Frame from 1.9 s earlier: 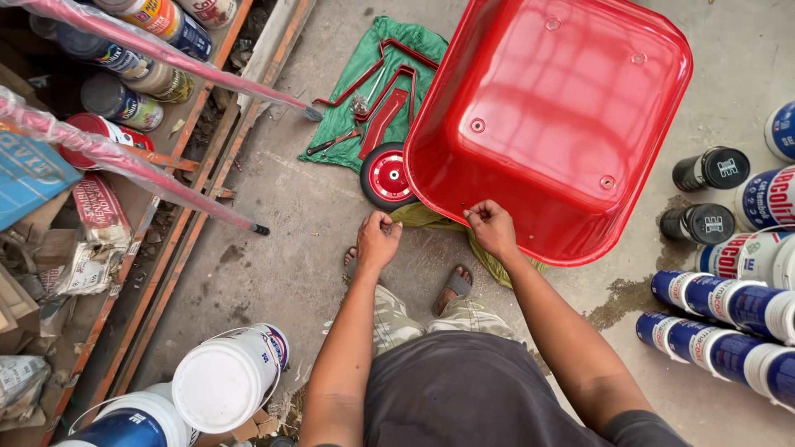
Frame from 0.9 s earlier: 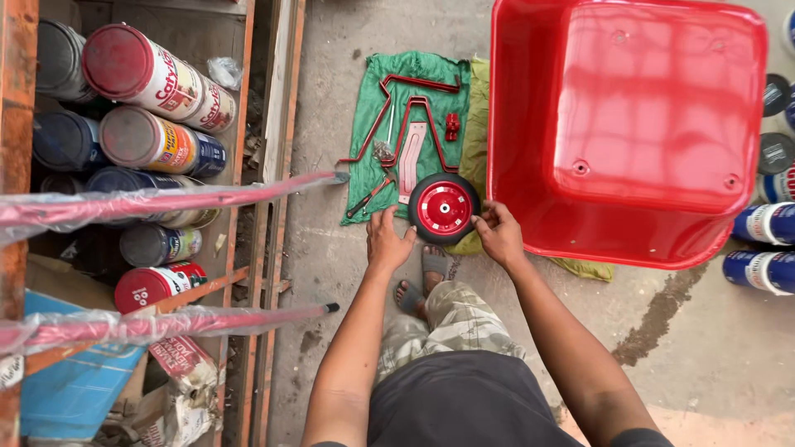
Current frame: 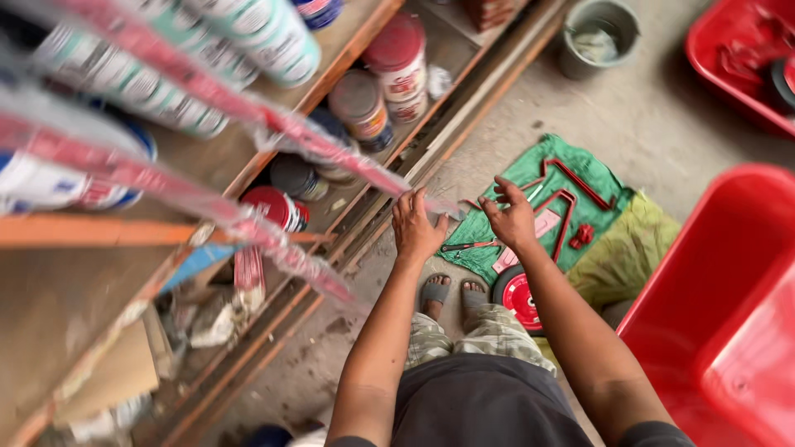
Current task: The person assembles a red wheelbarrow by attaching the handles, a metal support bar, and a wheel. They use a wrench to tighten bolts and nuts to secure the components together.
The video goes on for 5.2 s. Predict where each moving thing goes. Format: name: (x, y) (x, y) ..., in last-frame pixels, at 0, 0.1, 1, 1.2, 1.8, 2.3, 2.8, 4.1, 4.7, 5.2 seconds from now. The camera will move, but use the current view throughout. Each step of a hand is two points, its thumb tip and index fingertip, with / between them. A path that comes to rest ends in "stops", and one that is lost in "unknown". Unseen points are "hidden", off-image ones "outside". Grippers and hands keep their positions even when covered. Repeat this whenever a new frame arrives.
plastic-wrapped red wheelbarrow handle frame: (211, 89) (211, 89) (176, 48) (168, 22) (217, 45) (217, 54) (249, 9) (703, 281) outside outside
left hand: (446, 226)/(427, 196) (428, 227)/(404, 201) (309, 261)/(266, 254) (306, 256)/(264, 243) (298, 239)/(258, 239) (269, 224)/(231, 228) (272, 230)/(245, 223) (458, 240)/(460, 223) (555, 296)/(580, 268) (720, 403)/(772, 381)
right hand: (481, 205)/(496, 184) (465, 202)/(477, 179) (352, 205)/(355, 170) (347, 198)/(356, 155) (350, 174)/(358, 144) (319, 159)/(326, 131) (337, 161)/(349, 117) (578, 281)/(623, 278) (670, 373)/(732, 387) outside

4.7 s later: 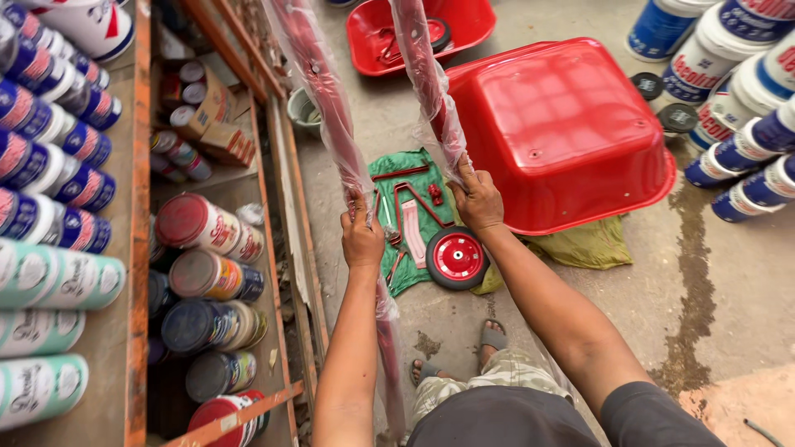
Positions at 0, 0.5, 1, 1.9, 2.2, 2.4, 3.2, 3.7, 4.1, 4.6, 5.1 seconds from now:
plastic-wrapped red wheelbarrow handle frame: (447, 130) (573, 114) (616, 78) (606, 50) (595, 42) (593, 44) (580, 46) (578, 47) (586, 51) stops
left hand: (372, 224)/(357, 198) (489, 176)/(482, 144) (538, 133)/(532, 107) (558, 100)/(544, 86) (548, 93)/(535, 79) (545, 92)/(533, 77) (535, 90)/(522, 75) (531, 94)/(518, 80) (535, 96)/(522, 81) stops
right hand: (452, 190)/(462, 162) (563, 162)/(570, 139) (615, 117)/(615, 99) (616, 78)/(607, 69) (608, 70)/(598, 61) (604, 71)/(594, 63) (590, 74)/(581, 63) (586, 72)/(579, 63) (595, 87)/(597, 65) (592, 83)/(586, 68) (596, 83)/(589, 71)

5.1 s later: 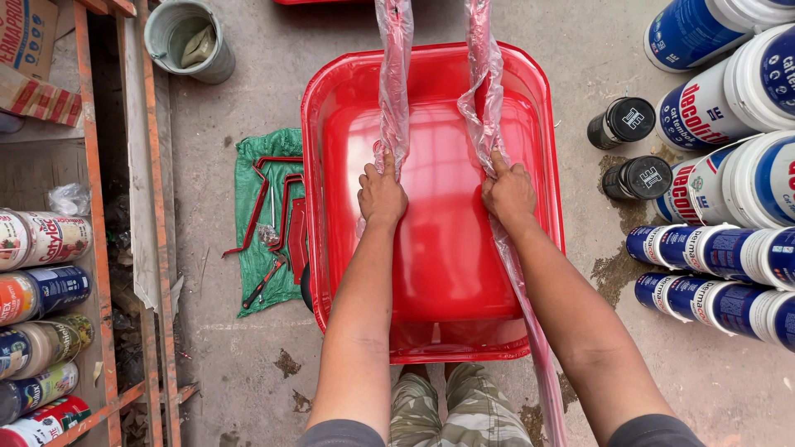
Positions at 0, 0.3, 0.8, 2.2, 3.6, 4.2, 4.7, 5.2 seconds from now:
plastic-wrapped red wheelbarrow handle frame: (488, 137) (489, 135) (485, 137) (489, 137) (488, 129) (484, 135) (485, 136) (507, 174)
left hand: (396, 188)/(389, 158) (395, 190)/(389, 160) (392, 185)/(387, 154) (389, 187)/(386, 155) (412, 197)/(404, 172) (418, 201)/(409, 176) (418, 208)/(410, 186) (395, 287)/(379, 264)
right hand: (492, 188)/(494, 160) (491, 189)/(494, 159) (488, 184)/(491, 156) (489, 179)/(491, 152) (467, 188)/(478, 167) (465, 197)/(475, 176) (460, 202)/(471, 182) (416, 274)/(426, 248)

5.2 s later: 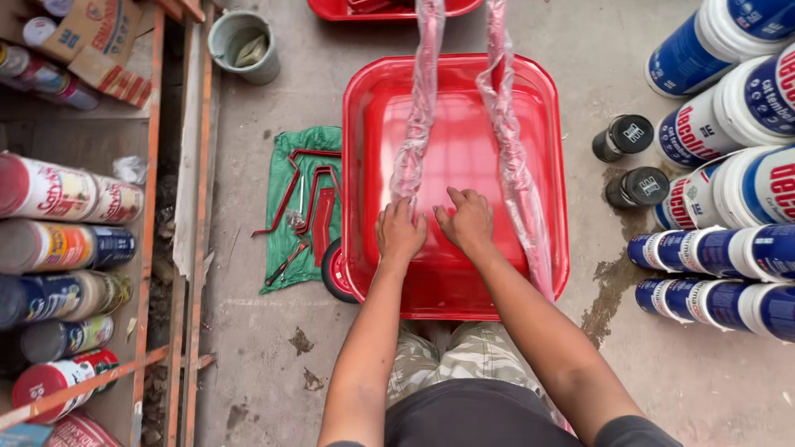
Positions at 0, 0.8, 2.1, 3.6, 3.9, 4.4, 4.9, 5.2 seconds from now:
left hand: (423, 223)/(411, 206) (370, 408)/(364, 403) outside (92, 386)/(88, 379) (81, 342)/(78, 334) (83, 294)/(83, 283) (143, 264)/(143, 250) (165, 238)/(164, 224)
right hand: (440, 216)/(449, 198) (384, 382)/(383, 365) outside (119, 364)/(131, 349) (113, 323)/(123, 310) (124, 297)/(133, 288) (176, 270)/(181, 264) (197, 244)/(206, 237)

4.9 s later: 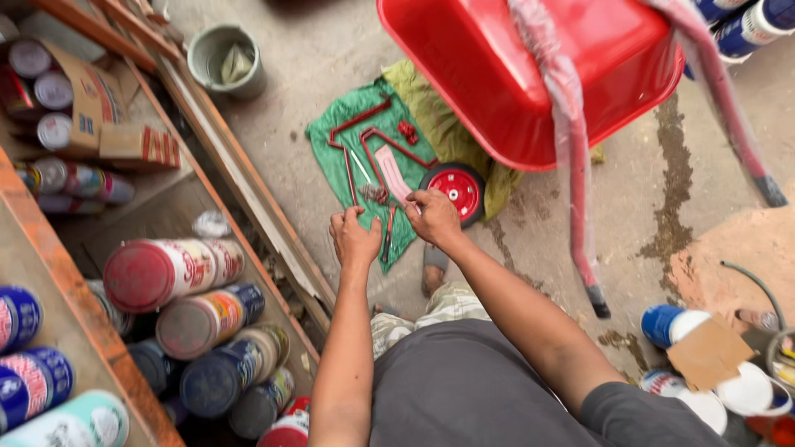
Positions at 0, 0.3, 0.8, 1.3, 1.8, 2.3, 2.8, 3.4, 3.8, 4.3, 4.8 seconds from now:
bent red metal support bar: (349, 175) (349, 175) (349, 175) (349, 175) (349, 175) (349, 175) (349, 175) (349, 175) (349, 175) (349, 175) (356, 198)
left hand: (377, 228)/(364, 220) (386, 188)/(372, 180) (359, 181)/(347, 172) (321, 173)/(312, 165) (321, 169)/(312, 161) (358, 189)/(350, 183) (366, 191)/(355, 184) (366, 197)/(356, 189) (370, 212)/(358, 204) (366, 212)/(357, 209) (365, 216)/(363, 219)
right hand: (410, 213)/(409, 206) (417, 175)/(418, 166) (386, 167)/(390, 156) (362, 153)/(369, 142) (363, 149)/(370, 138) (384, 173)/(387, 167) (379, 178)/(380, 168) (372, 185)/(375, 179) (372, 201)/(374, 195) (364, 207)/(366, 202) (362, 209)/(365, 203)

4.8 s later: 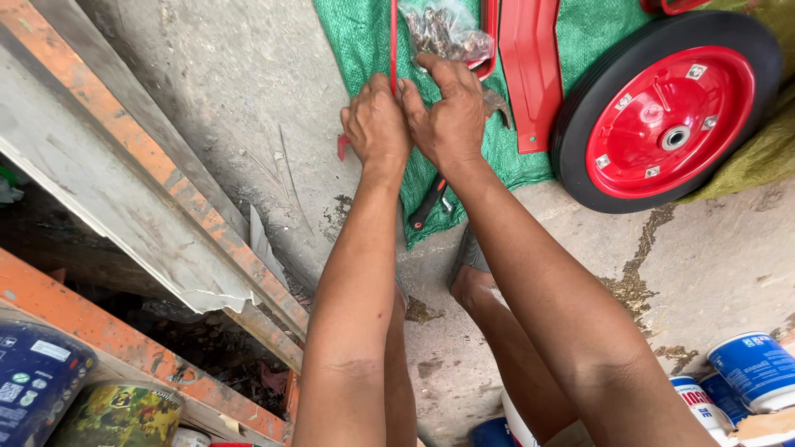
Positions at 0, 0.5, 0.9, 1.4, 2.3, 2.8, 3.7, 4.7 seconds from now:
left hand: (399, 91)/(391, 96) (404, 81)/(402, 100) (403, 123)/(406, 126) (471, 270)/(470, 251) unknown
right hand: (405, 87)/(419, 63) (401, 80)/(417, 49) (400, 95)/(418, 61) (446, 202)/(483, 137) unknown

